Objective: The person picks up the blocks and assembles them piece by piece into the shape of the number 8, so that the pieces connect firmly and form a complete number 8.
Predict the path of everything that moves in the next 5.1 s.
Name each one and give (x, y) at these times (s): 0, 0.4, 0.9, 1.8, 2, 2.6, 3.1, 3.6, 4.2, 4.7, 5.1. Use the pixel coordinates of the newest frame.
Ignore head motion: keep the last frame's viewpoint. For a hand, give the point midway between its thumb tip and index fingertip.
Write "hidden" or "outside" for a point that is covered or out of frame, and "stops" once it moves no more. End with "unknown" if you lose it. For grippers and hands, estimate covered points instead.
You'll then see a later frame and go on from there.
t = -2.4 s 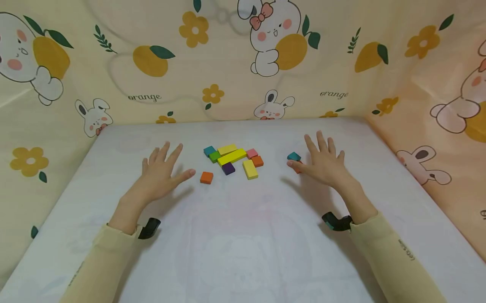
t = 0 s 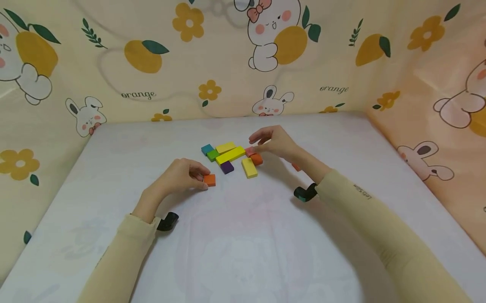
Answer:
long bright yellow block: (231, 155) (231, 155) (231, 155) (231, 156) (231, 156) (231, 156) (237, 151) (237, 165) (236, 187) (234, 188) (233, 189)
right hand: (254, 145) (250, 145) (246, 147) (243, 151) (244, 152) (245, 153) (251, 148) (253, 163) (252, 183) (248, 186) (248, 186)

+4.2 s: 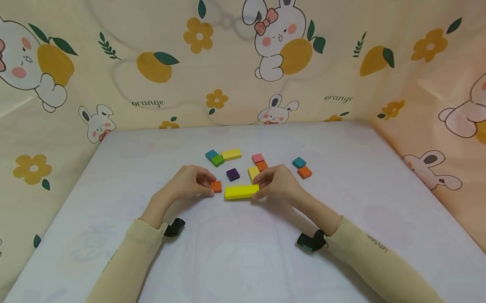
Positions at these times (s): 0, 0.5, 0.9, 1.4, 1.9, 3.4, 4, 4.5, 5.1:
left hand: (220, 187) (219, 187) (220, 184) (221, 184) (221, 184) (221, 184) (221, 185) (223, 175) (238, 171)

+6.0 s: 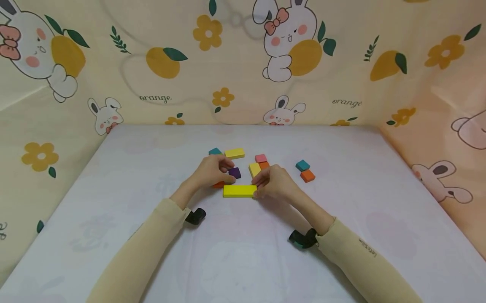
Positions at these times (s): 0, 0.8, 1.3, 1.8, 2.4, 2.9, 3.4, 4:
purple square block: (235, 173) (229, 167) (219, 174) (218, 191) (218, 201) stops
left hand: (239, 172) (234, 167) (223, 176) (222, 191) (222, 200) stops

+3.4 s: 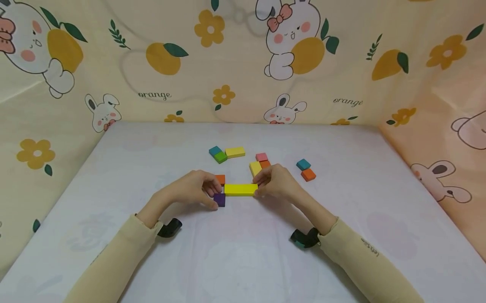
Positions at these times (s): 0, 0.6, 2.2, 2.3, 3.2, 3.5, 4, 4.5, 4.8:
right hand: (259, 189) (259, 189) (259, 189) (259, 189) (278, 168) stops

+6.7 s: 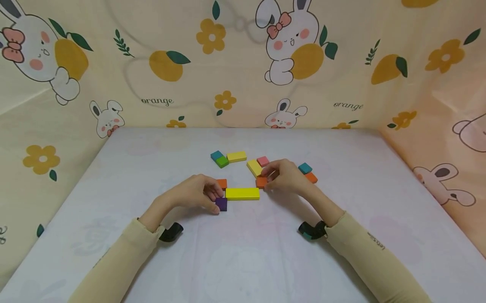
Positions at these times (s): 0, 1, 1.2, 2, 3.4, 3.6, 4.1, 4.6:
right hand: (268, 182) (267, 182) (267, 182) (267, 182) (317, 171) (320, 172) (321, 172) (318, 175)

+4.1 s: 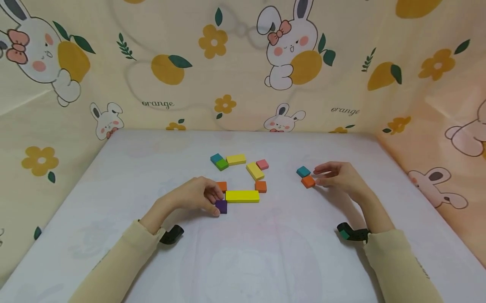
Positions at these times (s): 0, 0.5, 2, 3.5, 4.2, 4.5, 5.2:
orange square block: (308, 182) (308, 181) (307, 185) (265, 207) stops
right hand: (320, 175) (317, 178) (313, 184) (270, 206) stops

